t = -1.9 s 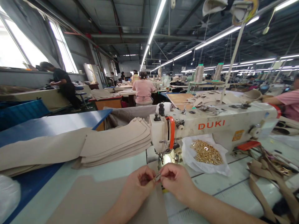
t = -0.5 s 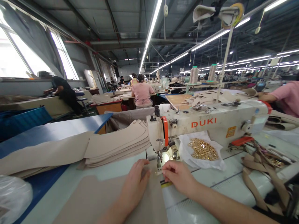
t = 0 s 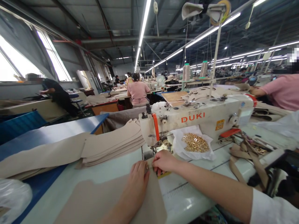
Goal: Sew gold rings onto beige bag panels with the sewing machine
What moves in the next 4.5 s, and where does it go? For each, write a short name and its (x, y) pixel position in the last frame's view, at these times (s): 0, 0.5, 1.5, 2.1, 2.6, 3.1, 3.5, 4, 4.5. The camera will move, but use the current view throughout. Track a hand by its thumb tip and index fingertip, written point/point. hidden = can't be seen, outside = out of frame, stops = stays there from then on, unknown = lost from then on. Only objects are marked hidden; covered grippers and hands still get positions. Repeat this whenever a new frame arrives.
beige bag panel: (112, 202) (112, 203) (111, 200) (112, 197) (113, 196) (112, 196) (111, 201) (115, 195) (120, 181)
left hand: (147, 171)/(150, 166) (151, 167)/(154, 172) (151, 166)/(152, 172) (152, 166)/(154, 170) (152, 166)/(154, 170) (152, 165)/(154, 170) (152, 167)/(154, 170) (153, 163)/(156, 166) (154, 156)/(158, 158)
right hand: (153, 167)/(153, 169) (153, 166)/(154, 168) (155, 180)/(156, 179) (156, 184)/(156, 184) (156, 184)/(156, 184) (156, 180)/(155, 181) (155, 177)/(155, 177) (158, 173)/(158, 173) (159, 165)/(158, 165)

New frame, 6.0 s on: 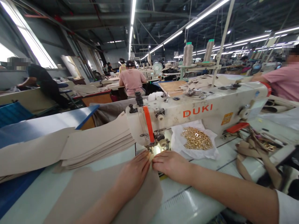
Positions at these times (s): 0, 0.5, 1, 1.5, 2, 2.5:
beige bag panel: (105, 192) (108, 188) (110, 185) (97, 201) (91, 220) (27, 118)
left hand: (149, 163)/(153, 155) (150, 161)/(153, 154) (150, 160)/(153, 153) (145, 170)/(149, 161) outside/(140, 221) outside/(32, 132)
right hand: (156, 172)/(156, 170) (156, 168)/(155, 167) (156, 168)/(155, 167) (152, 177)/(151, 176) (150, 186)/(147, 187) (150, 184)/(142, 187)

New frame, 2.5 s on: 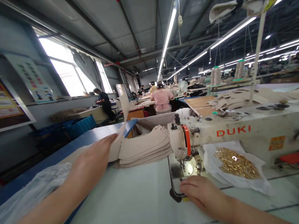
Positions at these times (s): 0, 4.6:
beige bag panel: (119, 128) (142, 144)
beige bag panel: (82, 152) (161, 196)
left hand: (108, 150)/(119, 136) (158, 182)/(161, 182)
right hand: (187, 195)/(179, 195) (187, 223)/(175, 209)

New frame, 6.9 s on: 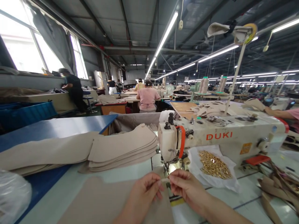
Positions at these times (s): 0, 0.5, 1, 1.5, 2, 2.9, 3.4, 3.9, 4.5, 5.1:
beige bag panel: (112, 202) (112, 202) (112, 202) (112, 202) (112, 202) (112, 202) (112, 202) (112, 202) (112, 202) (112, 222)
small gold ring: (170, 177) (170, 180) (166, 184) (166, 188) (163, 195) (166, 187) (164, 190) (164, 189) (163, 189) (160, 185)
short beige fabric tab: (164, 180) (167, 184) (165, 185) (163, 188) (165, 194) (167, 186) (167, 189) (166, 188) (166, 189) (164, 184)
left hand: (165, 180)/(162, 186) (167, 183)/(163, 188) (167, 184)/(162, 189) (169, 187)/(165, 186) (162, 201)/(161, 196) (168, 191)/(162, 187) (162, 192)/(163, 195) (163, 190)/(163, 190) (161, 183)/(162, 182) (157, 196)/(162, 184)
right hand: (170, 178)/(170, 180) (170, 179)/(171, 182) (170, 181)/(168, 183) (167, 186)/(168, 189) (162, 202)/(165, 196) (169, 188)/(170, 193) (168, 193)/(167, 191) (168, 192)/(168, 193) (171, 191)/(170, 194) (161, 186)/(167, 189)

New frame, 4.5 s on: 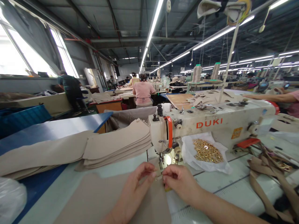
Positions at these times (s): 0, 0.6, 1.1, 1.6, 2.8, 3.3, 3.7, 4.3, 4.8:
beige bag panel: (111, 199) (111, 210) (111, 213) (111, 215) (110, 201) (109, 204) (109, 205) (108, 210) (112, 204)
left hand: (154, 173)/(156, 171) (151, 185)/(156, 174) (159, 177)/(162, 183) (157, 176)/(160, 183) (160, 176)/(161, 182) (161, 174)/(163, 180) (162, 175)/(163, 180) (161, 179)/(166, 179) (162, 174)/(167, 174)
right hand: (164, 179)/(163, 182) (155, 176)/(160, 178) (156, 176)/(161, 178) (172, 180)/(171, 186) (163, 201)/(165, 200) (164, 203)/(165, 203) (163, 202)/(165, 202) (164, 190)/(163, 189) (165, 186)/(165, 184)

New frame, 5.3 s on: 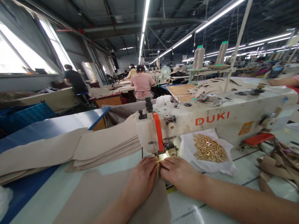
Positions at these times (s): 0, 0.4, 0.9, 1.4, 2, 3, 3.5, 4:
beige bag panel: (111, 196) (112, 196) (109, 201) (106, 201) (114, 190) (100, 214) outside (95, 118)
left hand: (157, 166)/(162, 167) (158, 164)/(161, 164) (157, 166)/(161, 164) (156, 170)/(161, 164) (156, 168)/(159, 161) (148, 186)/(155, 173) unknown
right hand: (164, 178)/(162, 174) (164, 175)/(162, 173) (165, 177)/(162, 174) (164, 184)/(164, 183) (163, 179)/(164, 179) (158, 195)/(158, 194) (156, 201)/(152, 201) (156, 194)/(151, 197)

